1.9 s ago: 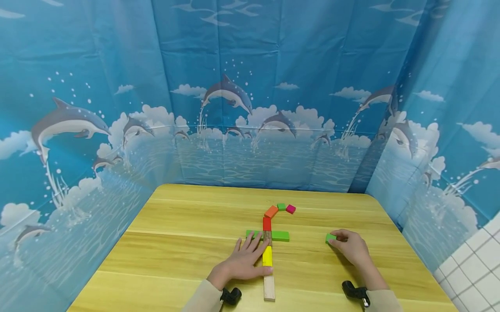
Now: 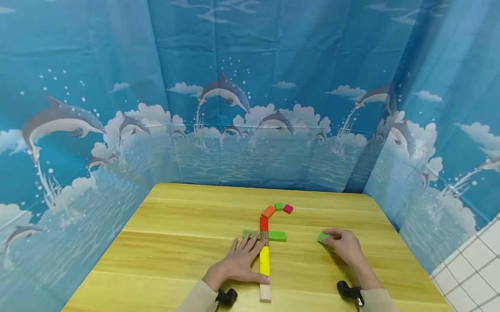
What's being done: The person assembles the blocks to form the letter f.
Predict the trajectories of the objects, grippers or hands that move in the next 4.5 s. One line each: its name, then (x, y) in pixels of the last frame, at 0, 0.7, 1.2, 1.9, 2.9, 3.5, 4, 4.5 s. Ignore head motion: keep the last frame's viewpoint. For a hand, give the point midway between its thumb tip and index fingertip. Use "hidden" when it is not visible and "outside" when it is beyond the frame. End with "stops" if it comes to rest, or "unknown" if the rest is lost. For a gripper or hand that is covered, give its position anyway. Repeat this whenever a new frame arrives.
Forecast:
small green block: (323, 237) (318, 233) (313, 230) (306, 224) (299, 219) (294, 216) stops
right hand: (331, 235) (326, 230) (320, 226) (314, 221) (307, 215) (302, 214) stops

